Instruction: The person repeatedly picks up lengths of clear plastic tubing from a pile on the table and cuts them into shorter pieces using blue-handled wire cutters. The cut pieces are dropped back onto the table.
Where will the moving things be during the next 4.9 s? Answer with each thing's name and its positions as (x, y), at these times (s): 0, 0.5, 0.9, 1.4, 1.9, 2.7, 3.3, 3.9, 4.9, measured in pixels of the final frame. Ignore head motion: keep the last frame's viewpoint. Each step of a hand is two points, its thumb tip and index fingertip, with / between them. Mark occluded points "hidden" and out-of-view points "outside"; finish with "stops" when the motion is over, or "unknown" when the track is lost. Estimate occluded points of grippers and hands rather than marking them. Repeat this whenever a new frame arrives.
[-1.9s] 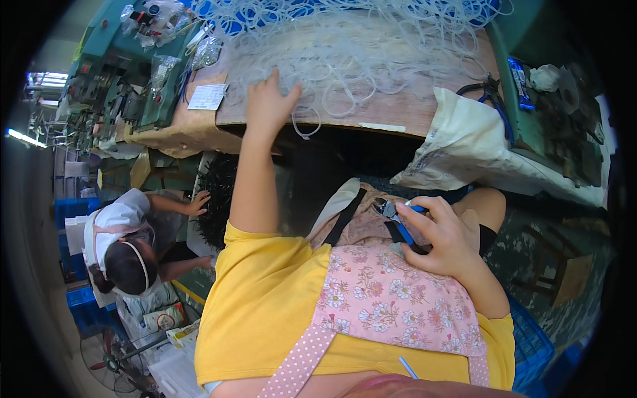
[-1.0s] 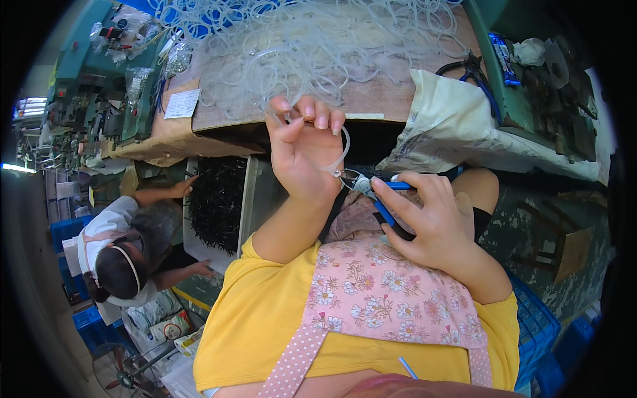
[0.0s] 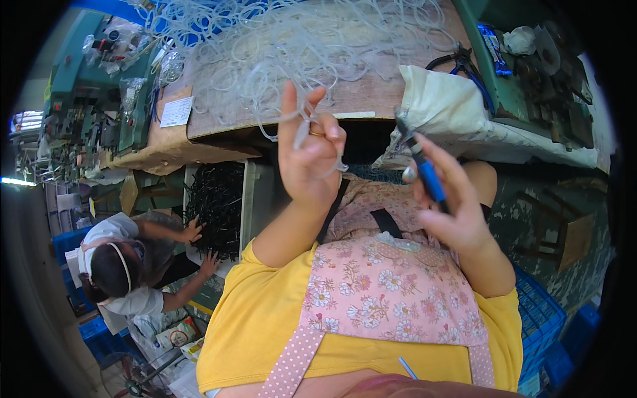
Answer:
blue-handled wire cutters: (421, 162) (372, 193) (378, 185) (369, 194) (375, 187) (373, 190) (370, 191) (400, 183) (416, 149)
clear looped plastic piece: (303, 117) (280, 124) (314, 104) (277, 119) (315, 103) (306, 112) (291, 116) (319, 104) hidden
left hand: (310, 149)/(284, 86) (280, 164)/(258, 89) (287, 139)/(305, 72) (273, 160)/(253, 85) (283, 136)/(308, 70) (290, 142)/(297, 82) (280, 152)/(276, 87) (288, 128)/(316, 74) (227, 96)/(210, 71)
right hand: (413, 217)/(412, 136) (397, 224)/(368, 186) (403, 200)/(374, 179) (386, 230)/(365, 187) (404, 202)/(375, 178) (396, 220)/(370, 184) (393, 221)/(366, 185) (402, 211)/(388, 173) (403, 197)/(408, 136)

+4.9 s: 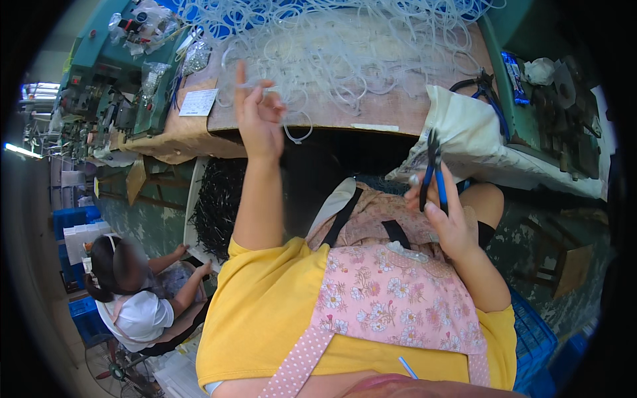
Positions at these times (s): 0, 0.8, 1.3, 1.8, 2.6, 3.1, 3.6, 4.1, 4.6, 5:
blue-handled wire cutters: (434, 167) (382, 200) (390, 202) (426, 204) (386, 206) (407, 192) (402, 212) (419, 184) (386, 199) (385, 203)
clear looped plastic piece: (251, 87) (316, 116) (353, 113) (346, 144) (312, 125) (346, 114) hidden hidden hidden hidden
clear looped plastic piece: hidden hidden hidden hidden hidden hidden hidden (227, 87) (322, 117) (323, 122)
left hand: (256, 93)/(241, 66) (304, 128)/(305, 76) (332, 117)/(357, 77) (358, 156)/(330, 97) (312, 127)/(316, 78) (337, 114)/(363, 80) (328, 133)/(321, 111) (251, 94)/(223, 75) (303, 147)/(316, 86) (307, 156)/(311, 85)
right hand: (418, 212)/(428, 153) (401, 232)/(382, 196) (413, 232)/(393, 197) (441, 275)/(410, 192) (405, 239)/(386, 199) (417, 224)/(400, 189) (409, 241)/(399, 205) (413, 230)/(416, 168) (401, 236)/(388, 194) (402, 241)/(387, 199)

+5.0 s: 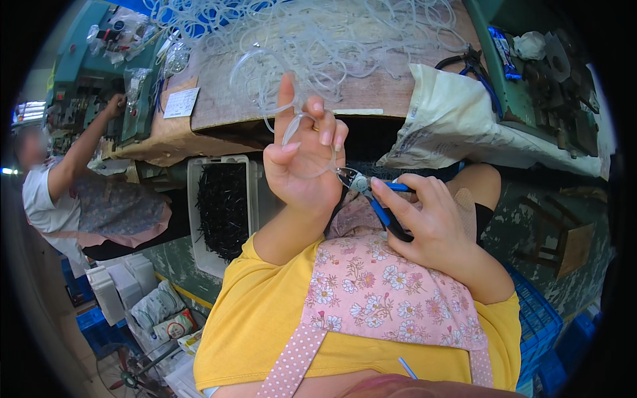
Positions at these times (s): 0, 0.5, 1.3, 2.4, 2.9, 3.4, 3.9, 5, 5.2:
blue-handled wire cutters: (372, 190) (379, 186) (379, 190) (384, 188) (382, 190) (393, 188) (403, 199) (394, 185) (396, 178)
clear looped plastic piece: (298, 109) (345, 106) (362, 112) (314, 105) (320, 103) (375, 126) hidden hidden hidden
clear looped plastic piece: hidden hidden hidden hidden hidden hidden hidden (206, 10) outside
left hand: (282, 147)/(283, 73) (310, 121)/(352, 78) (323, 123)/(372, 86) (313, 106)/(324, 66) (317, 108)/(328, 68) (367, 107)/(401, 90) (370, 135)/(367, 111) (219, 7)/(208, 18) outside
right hand: (395, 229)/(374, 186) (410, 203)/(381, 181) (402, 222)/(378, 186) (402, 225)/(385, 181) (403, 226)/(382, 184) (414, 209)/(393, 177) (413, 231)/(399, 189) (404, 222)/(395, 175) (404, 219)/(399, 168)

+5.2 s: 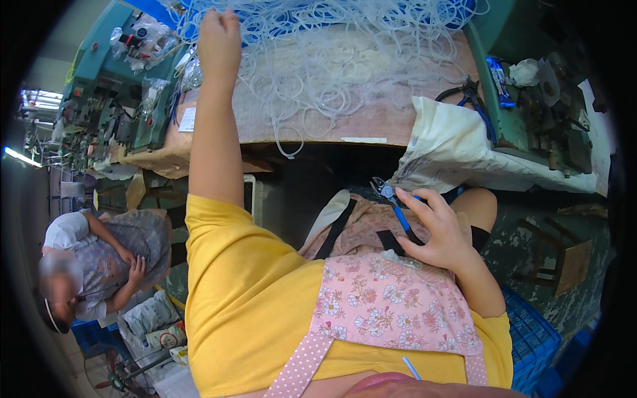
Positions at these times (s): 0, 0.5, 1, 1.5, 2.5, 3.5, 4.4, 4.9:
blue-handled wire cutters: (396, 201) (386, 199) (383, 203) (390, 200) (387, 206) (383, 224) (405, 199) (387, 210)
clear looped plastic piece: (227, 18) (323, 115) (320, 123) (355, 123) (315, 131) hidden hidden hidden
clear looped plastic piece: hidden hidden hidden hidden hidden hidden (319, 71) (330, 125)
left hand: (234, 13)/(228, 21) (301, 122)/(322, 84) (300, 139)/(310, 92) (331, 125)/(358, 100) (278, 128)/(313, 90) (331, 77)/(320, 65) (315, 73)/(319, 45) (310, 115)/(324, 73)
right hand: (403, 239)/(399, 192) (401, 235)/(389, 194) (399, 237)/(385, 198) (413, 225)/(390, 194) (402, 237)/(387, 202) (397, 257)/(384, 218) (406, 238)/(408, 190) (402, 244)/(388, 205)

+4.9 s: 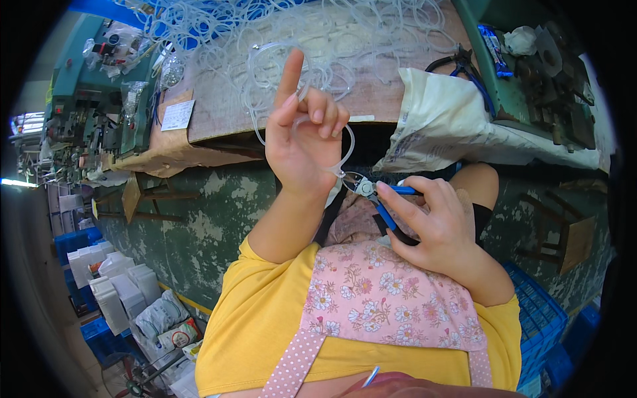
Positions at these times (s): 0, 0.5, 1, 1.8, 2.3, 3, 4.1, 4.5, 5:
blue-handled wire cutters: (378, 195) (428, 186) (375, 194) (422, 181) (390, 208) (397, 193) (386, 196) (398, 186) (378, 187)
clear looped plastic piece: (303, 107) (368, 161) (290, 117) (336, 104) (380, 185) hidden hidden hidden hidden
clear looped plastic piece: hidden hidden hidden hidden hidden (249, 27) (332, 97) (358, 83) (289, 105)
left hand: (280, 99)/(294, 51) (383, 176)/(351, 142) (289, 167)/(270, 88) (306, 130)/(339, 77) (348, 126)/(347, 98) (251, 34)/(243, 15) (294, 135)/(274, 64) (320, 133)/(295, 75) (259, 125)/(279, 73)
right hand: (398, 230)/(379, 191) (448, 266)/(408, 168) (396, 230)/(375, 190) (408, 222)/(407, 173) (408, 235)/(389, 199) (406, 228)/(396, 183) (402, 238)/(387, 186) (415, 235)/(398, 176) (398, 223)/(379, 182)

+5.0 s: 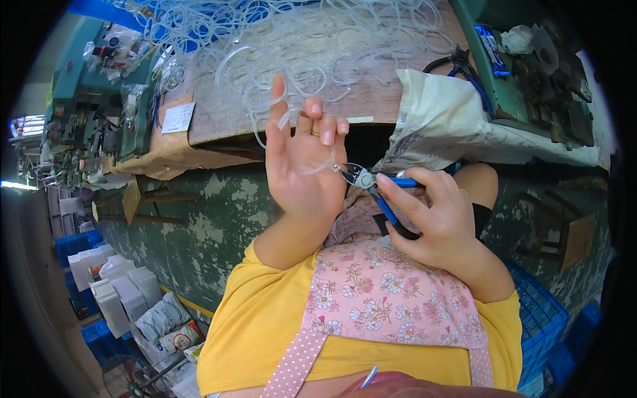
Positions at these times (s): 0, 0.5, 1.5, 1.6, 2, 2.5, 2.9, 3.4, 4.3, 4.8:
blue-handled wire cutters: (377, 187) (376, 191) (416, 186) (395, 178) (374, 193) (389, 208) (390, 203) (417, 156) (374, 189) (374, 197)
clear looped plastic piece: (289, 106) (290, 109) (286, 136) (280, 115) (283, 116) (379, 182) hidden hidden hidden hidden
clear looped plastic piece: hidden hidden hidden hidden hidden hidden hidden (249, 11) (295, 111) (295, 114)
left hand: (259, 127)/(279, 76) (260, 135)/(277, 78) (294, 141)/(271, 85) (275, 119)/(278, 76) (276, 118)/(283, 67) (353, 154)/(350, 117) (292, 68)/(304, 60) (247, 7)/(244, 8) (259, 110)/(283, 85) (253, 110)/(294, 83)
right hand: (398, 222)/(378, 182) (399, 221)/(375, 187) (419, 260)/(396, 173) (404, 231)/(395, 166) (398, 223)/(374, 188) (413, 238)/(391, 201) (409, 234)/(391, 196) (419, 191)/(414, 142) (397, 226)/(375, 183) (400, 233)/(373, 191)

